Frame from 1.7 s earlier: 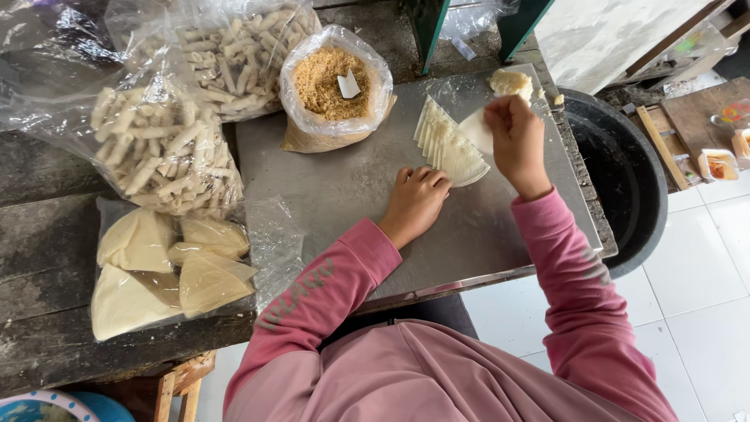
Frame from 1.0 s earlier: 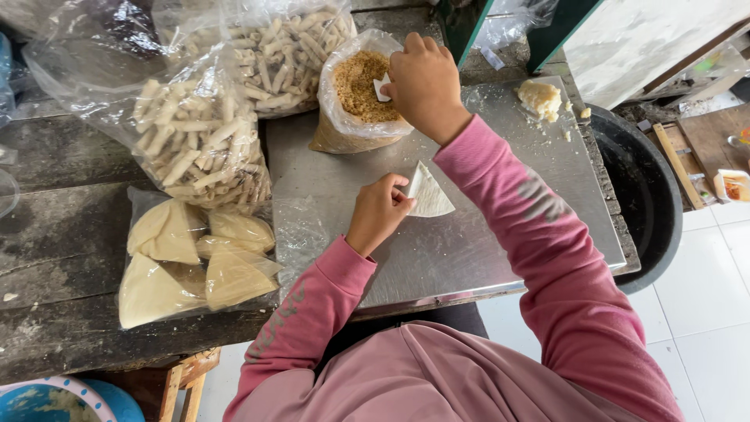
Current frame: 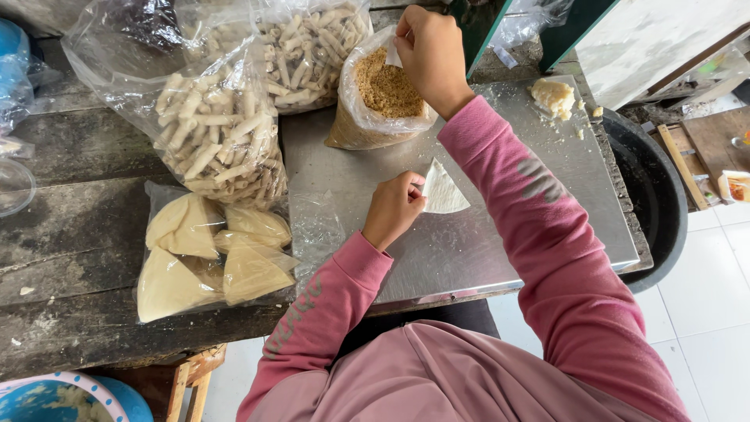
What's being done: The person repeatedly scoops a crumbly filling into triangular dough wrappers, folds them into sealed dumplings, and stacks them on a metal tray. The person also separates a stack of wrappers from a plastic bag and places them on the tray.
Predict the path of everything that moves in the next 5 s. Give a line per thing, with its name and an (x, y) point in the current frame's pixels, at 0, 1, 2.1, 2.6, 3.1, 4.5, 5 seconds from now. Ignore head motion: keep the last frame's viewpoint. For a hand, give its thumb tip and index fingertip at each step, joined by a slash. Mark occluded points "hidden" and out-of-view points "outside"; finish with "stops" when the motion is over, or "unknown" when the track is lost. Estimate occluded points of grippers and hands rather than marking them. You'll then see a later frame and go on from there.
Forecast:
small white scoop: (395, 53) (445, 132) (456, 108) (376, 85) stops
left hand: (423, 196)/(421, 184) (419, 198)/(420, 185) (427, 193)/(423, 185) (434, 200)/(427, 183) (434, 197)/(428, 182) (432, 204)/(430, 201) (434, 197)/(428, 189)
right hand: (398, 37)/(404, 34) (459, 118)/(464, 120) (473, 101)/(480, 105) (456, 172)/(466, 164) (465, 201)/(472, 200) (439, 220)/(440, 203) (437, 195)/(445, 189)

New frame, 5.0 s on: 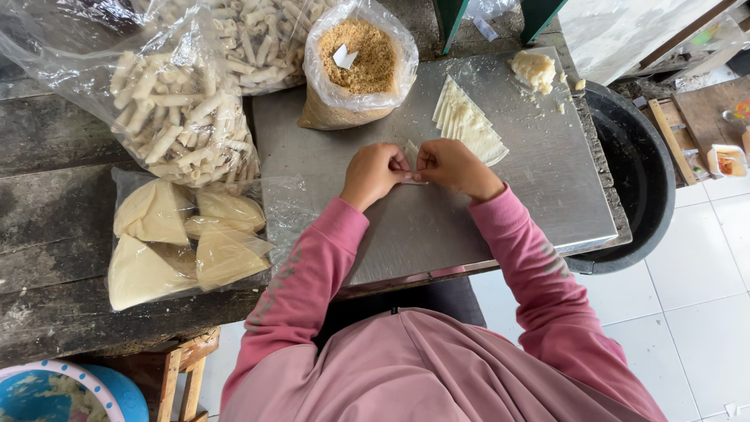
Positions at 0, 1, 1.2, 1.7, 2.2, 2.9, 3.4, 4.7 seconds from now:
triangular dough wrapper: (412, 164) (414, 165) (414, 165) (414, 160) (413, 163) (410, 117) hidden hidden
triangular dough wrapper: hidden hidden hidden hidden hidden hidden (477, 150) (404, 164)
left hand: (413, 176)/(406, 168) (412, 178)/(403, 175) (409, 171)/(407, 170) (412, 167)/(408, 165) (404, 160)/(395, 155) (407, 122)/(393, 118) (206, 62)/(183, 32) (396, 154)/(385, 147)
right hand: (416, 175)/(424, 168) (420, 172)/(424, 165) (423, 171)/(423, 166) (420, 168)/(423, 159) (421, 159)/(424, 147) (463, 133)/(465, 131) (471, 176)/(474, 159) (352, 50)/(332, 38)

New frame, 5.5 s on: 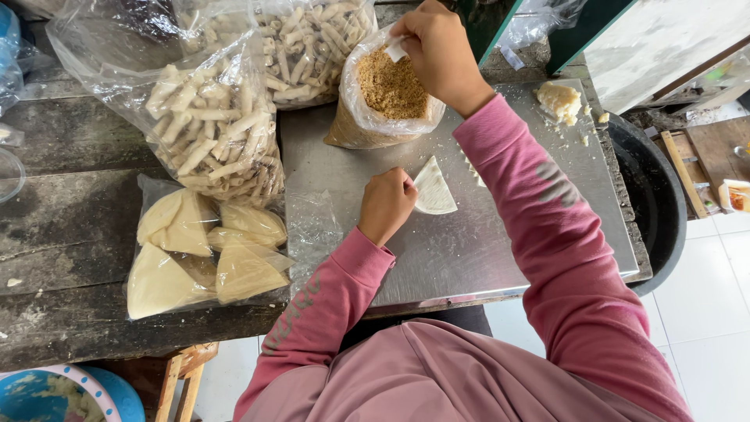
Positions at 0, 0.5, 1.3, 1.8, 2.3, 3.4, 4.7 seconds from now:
small white scoop: (396, 50) (390, 70) (443, 185) (437, 146) (429, 98) (405, 75) (405, 75)
left hand: (413, 185)/(408, 185) (411, 188)/(406, 182) (414, 201)/(411, 188) (414, 202)/(411, 190) (427, 193)/(421, 186) (428, 209)/(429, 210) (436, 198)/(428, 197)
right hand: (403, 38)/(397, 30) (393, 60)/(393, 55) (451, 175)/(449, 170) (447, 199)/(442, 191) (446, 87)/(449, 78) (461, 203)/(469, 194) (443, 199)/(448, 193)

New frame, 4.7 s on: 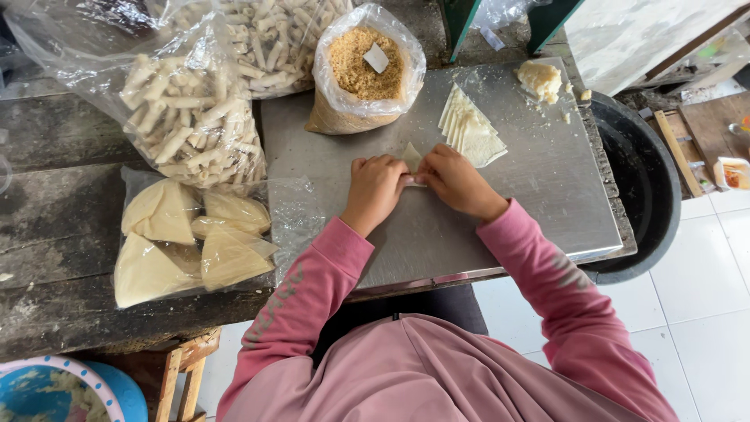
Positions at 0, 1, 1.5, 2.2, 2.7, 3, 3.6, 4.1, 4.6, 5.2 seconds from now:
triangular dough wrapper: (412, 168) (409, 165) (409, 162) (403, 160) (414, 129) hidden hidden hidden hidden hidden
triangular dough wrapper: hidden hidden hidden hidden hidden (479, 145) (478, 135) (498, 106) (418, 175) (417, 173)
left hand: (411, 180)/(404, 179) (409, 176)/(401, 173) (411, 168)/(404, 167) (392, 152)/(384, 137) (416, 130)/(402, 125) (106, 13)/outside (455, 160)/(461, 154) (443, 154)/(447, 148) (406, 176)/(402, 164) (402, 173)/(397, 165)
right hand: (418, 180)/(423, 174) (416, 171)/(419, 164) (417, 167)/(420, 161) (408, 141)/(417, 132) (461, 144)/(463, 138) (473, 172)/(477, 155) (468, 170)/(474, 157) (497, 81)/(491, 82) (383, 62)/(397, 49) (384, 11)/(368, 8)

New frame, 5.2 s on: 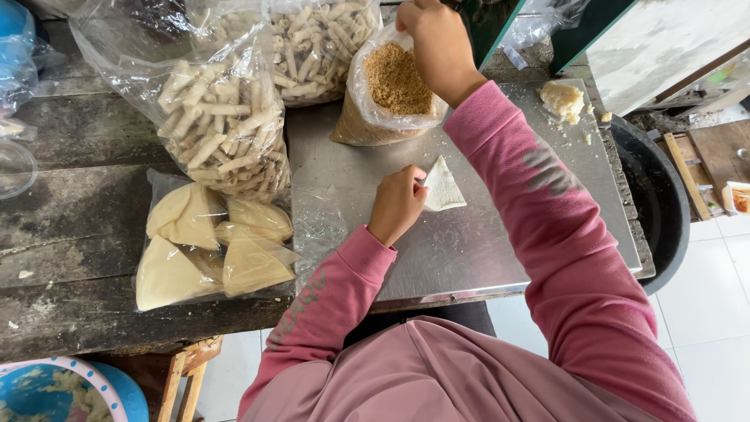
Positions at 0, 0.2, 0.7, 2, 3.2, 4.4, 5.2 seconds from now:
small white scoop: (403, 73) (402, 72) (399, 72) (463, 158) (463, 125) (418, 82) (418, 82)
left hand: (427, 186)/(423, 178) (426, 189)/(421, 181) (427, 188)/(421, 184) (423, 195)/(420, 188) (428, 193)/(425, 187) (436, 194)/(436, 180) (433, 215)/(431, 207)
right hand: (421, 27)/(405, 23) (395, 42)/(392, 37) (402, 59)/(398, 54) (472, 145)/(469, 143) (477, 112)/(479, 110) (451, 201)/(453, 191) (446, 211)/(442, 201)

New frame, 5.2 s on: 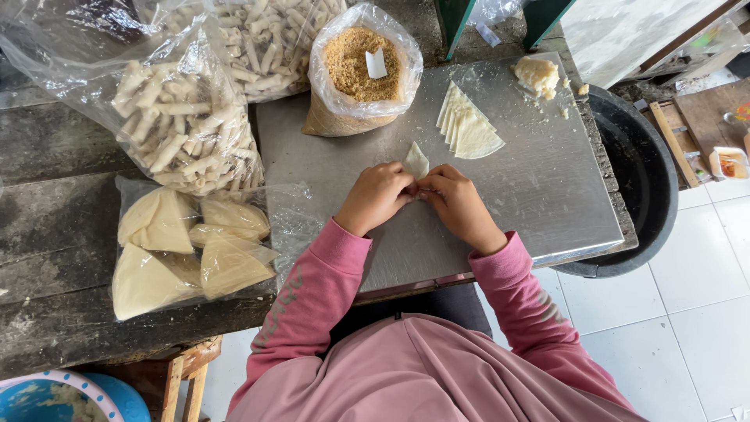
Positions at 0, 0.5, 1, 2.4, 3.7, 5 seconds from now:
triangular dough wrapper: (416, 166) (416, 164) (415, 161) (413, 156) (420, 139) hidden
triangular dough wrapper: (477, 138) (477, 138) (477, 138) (477, 138) hidden (420, 179)
left hand: (411, 200)/(407, 192) (413, 194)/(406, 183) (409, 183)/(405, 178) (408, 161)/(401, 160) (418, 144)/(410, 139) (407, 162)/(404, 163)
right hand: (422, 195)/(417, 185) (421, 187)/(419, 181) (418, 186)/(420, 178) (418, 160)/(421, 154) (443, 137)/(447, 131) (410, 132)/(411, 128)

